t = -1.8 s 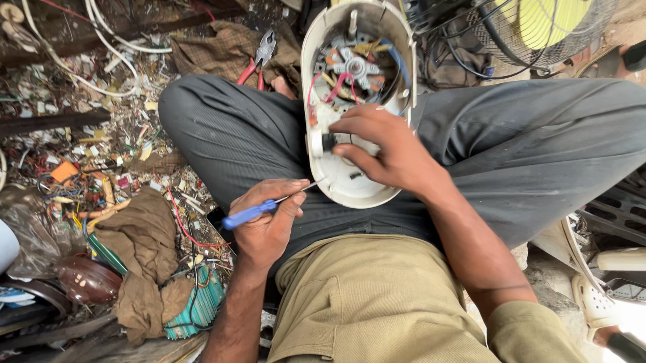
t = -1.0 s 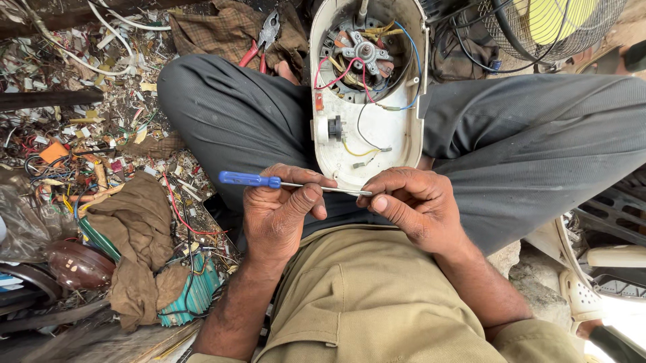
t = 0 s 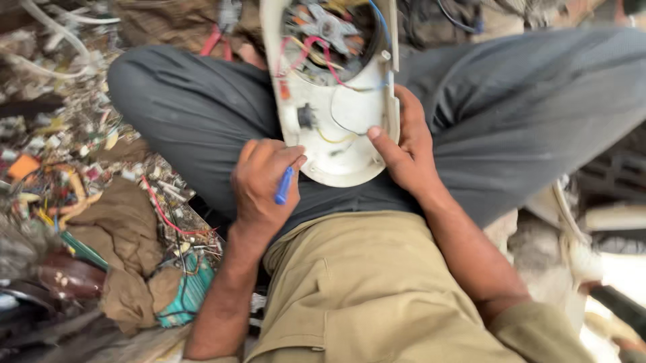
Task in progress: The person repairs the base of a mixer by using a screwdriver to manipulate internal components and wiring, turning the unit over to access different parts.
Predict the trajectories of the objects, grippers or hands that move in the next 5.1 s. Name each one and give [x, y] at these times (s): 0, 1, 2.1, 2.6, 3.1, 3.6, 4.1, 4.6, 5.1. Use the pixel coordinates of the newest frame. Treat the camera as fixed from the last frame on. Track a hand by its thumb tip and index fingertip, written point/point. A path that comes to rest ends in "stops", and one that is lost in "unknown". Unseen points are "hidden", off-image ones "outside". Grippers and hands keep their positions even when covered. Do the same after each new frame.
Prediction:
blue-handled screwdriver: [291, 166] [375, 157] [340, 137] [369, 111] [374, 113] [359, 120] [365, 137] [340, 95] [363, 94]
left hand: [294, 161]/[291, 153] [278, 105]/[269, 68] [319, 100]/[303, 65] [317, 103]/[299, 68] [309, 105]/[294, 69] [315, 104]/[299, 70] [318, 101]/[294, 67] [309, 104]/[293, 67] [306, 105]/[290, 72]
right hand: [365, 131]/[384, 86] [363, 160]/[366, 147] [330, 144]/[325, 131] [358, 108]/[359, 96] [361, 109]/[367, 96] [347, 119]/[354, 106] [350, 127]/[356, 117] [331, 101]/[333, 83] [346, 96]/[350, 86]

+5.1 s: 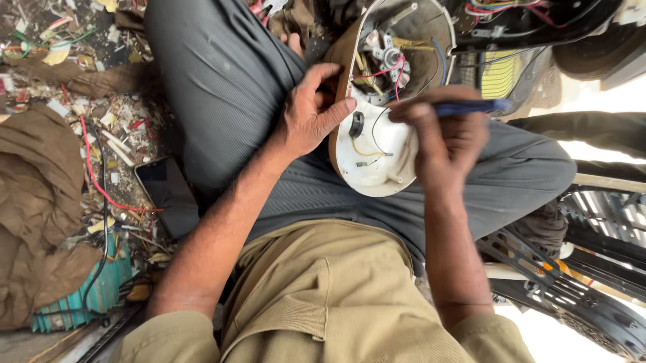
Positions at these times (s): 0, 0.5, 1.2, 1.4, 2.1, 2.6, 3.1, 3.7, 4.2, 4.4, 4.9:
blue-handled screwdriver: [436, 108] [405, 147] [410, 162] [414, 155] [357, 180] [433, 108] [386, 79] [392, 77] [374, 93] [466, 104] [399, 151]
right hand: [419, 104]/[428, 96] [388, 139]/[396, 135] [396, 145]/[399, 142] [396, 146]/[401, 137] [355, 183]/[353, 158] [413, 109]/[425, 102] [379, 96]/[392, 81] [377, 83]/[387, 76] [371, 102]/[378, 88] [431, 101]/[443, 93] [380, 143]/[388, 136]

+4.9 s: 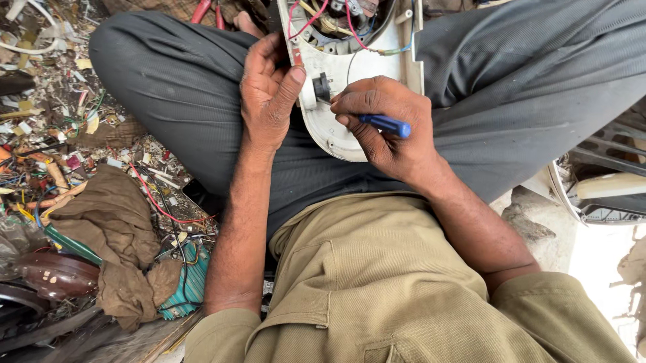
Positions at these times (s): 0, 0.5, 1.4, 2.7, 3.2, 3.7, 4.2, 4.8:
blue-handled screwdriver: [363, 118] [371, 144] [308, 156] [376, 164] [368, 156] [359, 148] [349, 138] [317, 149]
white mixer base with exposed motor and wires: [353, 53] [351, 55] [312, 65] [356, 38] [372, 54] [342, 59] [342, 50] [317, 45]
left hand: [299, 75]/[285, 35] [297, 74]/[283, 35] [263, 97]/[244, 63] [318, 111]/[313, 74] [326, 80]/[327, 43] [315, 82]/[311, 51] [280, 81]/[280, 46] [267, 88]/[268, 50]
right hand: [340, 116]/[340, 107] [351, 134]/[332, 114] [314, 167]/[292, 141] [369, 183]/[365, 136] [326, 151]/[320, 125] [339, 166]/[337, 145] [331, 137]/[337, 125] [295, 154]/[298, 134]

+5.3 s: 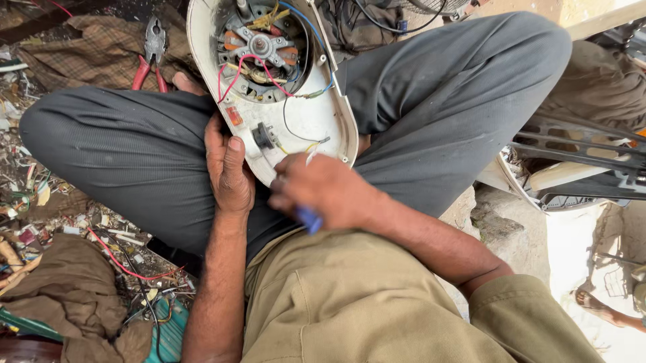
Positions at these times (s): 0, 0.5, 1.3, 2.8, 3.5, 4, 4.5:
blue-handled screwdriver: [300, 208] [315, 181] [300, 187] [347, 159] [322, 165] [313, 173] [324, 205]
white mixer base with exposed motor and wires: [275, 91] [281, 90] [281, 92] [286, 92] stops
left hand: [235, 142]/[228, 103] [249, 145]/[225, 102] [252, 145]/[226, 101] [256, 146]/[230, 102] stops
right hand: [280, 202]/[276, 183] [299, 184]/[298, 174] [282, 194]/[276, 180] [331, 166]/[322, 153] [306, 170]/[305, 157] [293, 182]/[297, 166] [294, 209]/[298, 196]

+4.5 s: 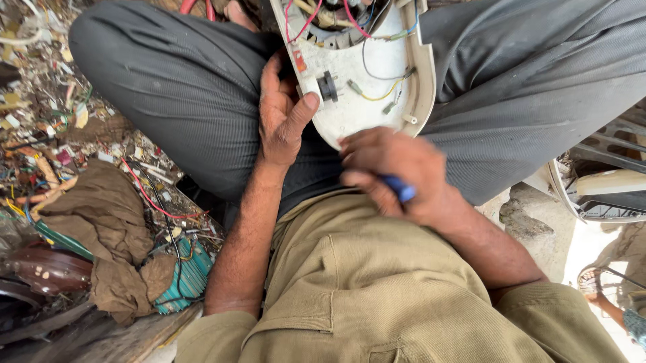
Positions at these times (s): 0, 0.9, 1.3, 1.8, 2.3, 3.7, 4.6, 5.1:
blue-handled screwdriver: [382, 177] [352, 143] [411, 120] [379, 114] [388, 113] [378, 132] [364, 85] [380, 96]
right hand: [348, 176]/[354, 163] [327, 143]/[330, 125] [390, 118]/[394, 101] [359, 110]/[369, 100] [365, 106]/[375, 97] [360, 135]/[364, 123] [336, 81]/[344, 73] [354, 95]/[362, 93]

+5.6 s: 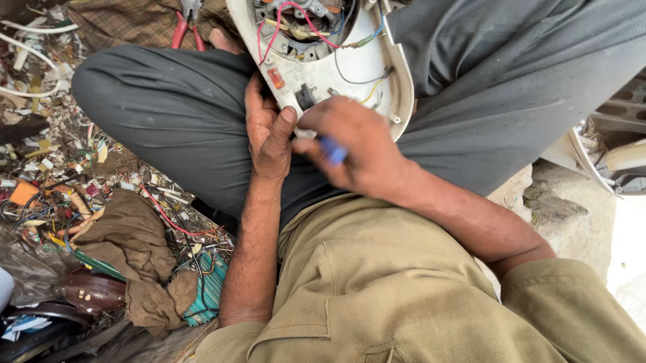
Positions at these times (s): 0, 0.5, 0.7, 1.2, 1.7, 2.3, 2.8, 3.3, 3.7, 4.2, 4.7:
blue-handled screwdriver: [324, 141] [330, 138] [330, 134] [335, 122] [332, 134] [341, 123] [358, 82] [331, 122] [353, 98] [336, 110] [304, 130]
right hand: [296, 150]/[304, 125] [307, 138]/[303, 121] [307, 136]/[308, 121] [307, 124]/[309, 112] [306, 133]/[307, 118] [313, 125]/[318, 109] [328, 88]/[326, 78] [307, 123]/[309, 107] [322, 97]/[320, 88] [309, 111]/[311, 101] [311, 138]/[289, 115]

